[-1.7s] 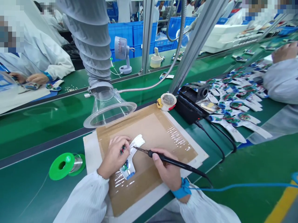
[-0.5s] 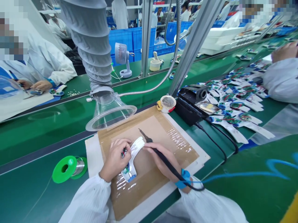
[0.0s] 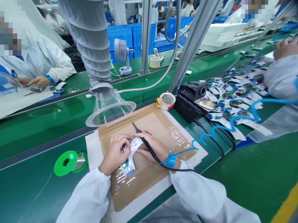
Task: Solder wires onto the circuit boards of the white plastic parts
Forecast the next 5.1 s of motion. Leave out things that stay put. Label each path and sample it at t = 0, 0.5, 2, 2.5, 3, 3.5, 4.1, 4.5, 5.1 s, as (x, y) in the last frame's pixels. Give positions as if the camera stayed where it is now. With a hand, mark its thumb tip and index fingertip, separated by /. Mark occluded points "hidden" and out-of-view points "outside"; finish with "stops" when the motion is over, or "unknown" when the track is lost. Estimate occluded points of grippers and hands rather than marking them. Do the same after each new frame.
black soldering iron: (148, 146) (149, 146) (152, 155) (151, 154) (151, 154) (151, 153) (151, 153) (153, 153) (160, 150)
white plastic part with circuit board: (131, 155) (131, 153) (134, 153) (134, 154) (134, 155) (134, 154) (134, 154) (135, 154) (26, 161)
left hand: (129, 145)/(130, 148) (119, 157)/(115, 151) (120, 158)/(122, 154) (120, 157)/(122, 155) (120, 157)/(122, 154) (120, 157)/(122, 154) (119, 158)/(122, 155) (119, 158)/(121, 154) outside
right hand: (136, 150)/(133, 135) (136, 151)/(135, 137) (144, 151)/(139, 145) (141, 154)/(139, 145) (142, 154)/(139, 144) (141, 155)/(139, 144) (141, 155)/(139, 144) (142, 159)/(141, 145) (152, 150)/(149, 141)

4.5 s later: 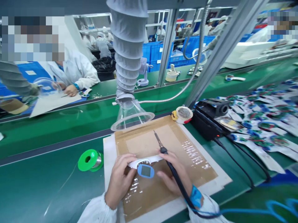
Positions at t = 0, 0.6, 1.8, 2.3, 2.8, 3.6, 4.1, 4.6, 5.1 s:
black soldering iron: (169, 165) (177, 163) hidden hidden (170, 168) (162, 174) (181, 163) stops
white plastic part with circuit board: (145, 164) (54, 152) (107, 113) stops
white plastic part with circuit board: hidden outside outside (9, 134) (47, 185) (143, 164) (143, 155) (143, 153) (143, 153)
thin solder wire strand: hidden (92, 204) (92, 204) (92, 204) (92, 204) (116, 210) (121, 172) (137, 150) (138, 149)
left hand: (134, 164)/(136, 160) (35, 159)/(39, 160) (4, 158)/outside (21, 140)/(13, 139) (62, 202)/(52, 183) (120, 218)/(120, 202) (121, 176)/(119, 177) (137, 150)/(137, 152) (137, 149)/(137, 150)
right hand: (158, 169)/(158, 155) (168, 162)/(165, 152) unknown

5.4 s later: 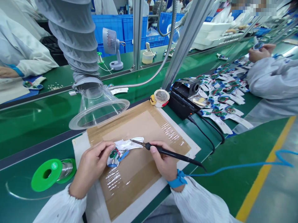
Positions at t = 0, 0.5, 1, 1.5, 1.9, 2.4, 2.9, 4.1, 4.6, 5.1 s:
black soldering iron: (162, 151) (162, 152) (163, 152) (156, 154) (162, 156) (163, 155) (157, 156) (146, 152) (147, 147) (149, 146)
white plastic part with circuit board: (122, 149) (122, 149) (122, 149) (123, 149) (121, 150) (121, 150) (123, 148) (123, 148) (124, 145) (128, 144)
thin solder wire strand: (117, 144) (117, 146) (105, 154) (67, 202) (67, 202) (67, 202) (67, 202) hidden hidden hidden
left hand: (114, 146)/(115, 147) (114, 149)/(115, 150) (101, 160)/(101, 159) (130, 161)/(126, 153) (100, 188)/(95, 179) (103, 194)/(104, 191) (126, 157)/(122, 157) (108, 145)/(108, 140) (105, 152)/(120, 141) (121, 149)/(123, 139)
right hand: (152, 146)/(149, 144) (151, 147)/(149, 146) (153, 147)/(150, 146) (144, 149)/(141, 140) (150, 150)/(147, 149) (153, 150)/(149, 148) (145, 150)/(140, 144) (136, 149)/(134, 140) (138, 146)/(134, 136) (137, 146)/(134, 136)

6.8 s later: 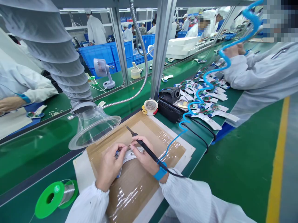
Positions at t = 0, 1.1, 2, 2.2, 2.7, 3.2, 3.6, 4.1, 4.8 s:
black soldering iron: (147, 149) (148, 151) (144, 152) (145, 152) (160, 155) (158, 155) (161, 155) (156, 154) (145, 152)
left hand: (126, 147)/(126, 149) (126, 148)/(126, 152) (124, 151)/(124, 156) stops
right hand: (132, 146)/(132, 138) (132, 147)/(133, 140) (135, 153)/(131, 144) (135, 152)/(131, 144) (149, 150)/(146, 150) (147, 151)/(144, 151) (150, 150)/(147, 150) (144, 151)/(142, 145) (136, 151)/(131, 142)

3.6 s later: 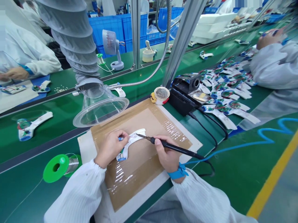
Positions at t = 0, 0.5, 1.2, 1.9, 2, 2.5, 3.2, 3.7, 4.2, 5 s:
black soldering iron: (168, 145) (163, 144) (149, 140) (149, 139) (149, 140) (166, 139) (165, 142) (164, 143) (165, 142) (167, 142)
right hand: (156, 138)/(152, 137) (150, 138)/(148, 132) (140, 137)/(136, 128) (140, 137)/(137, 127) (140, 137)/(137, 126) (154, 134)/(152, 129) (153, 137)/(150, 136) (153, 138)/(149, 136) (153, 137)/(150, 136) (159, 135)/(154, 130)

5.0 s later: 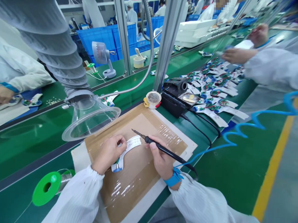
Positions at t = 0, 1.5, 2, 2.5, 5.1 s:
black soldering iron: (161, 147) (191, 126) (213, 101) (202, 77) (187, 98)
white plastic part with circuit board: (126, 149) hidden hidden (37, 129) hidden
right hand: (152, 142)/(148, 136) (180, 123)/(177, 121) (214, 100)/(201, 104) (192, 79)/(191, 82) unknown

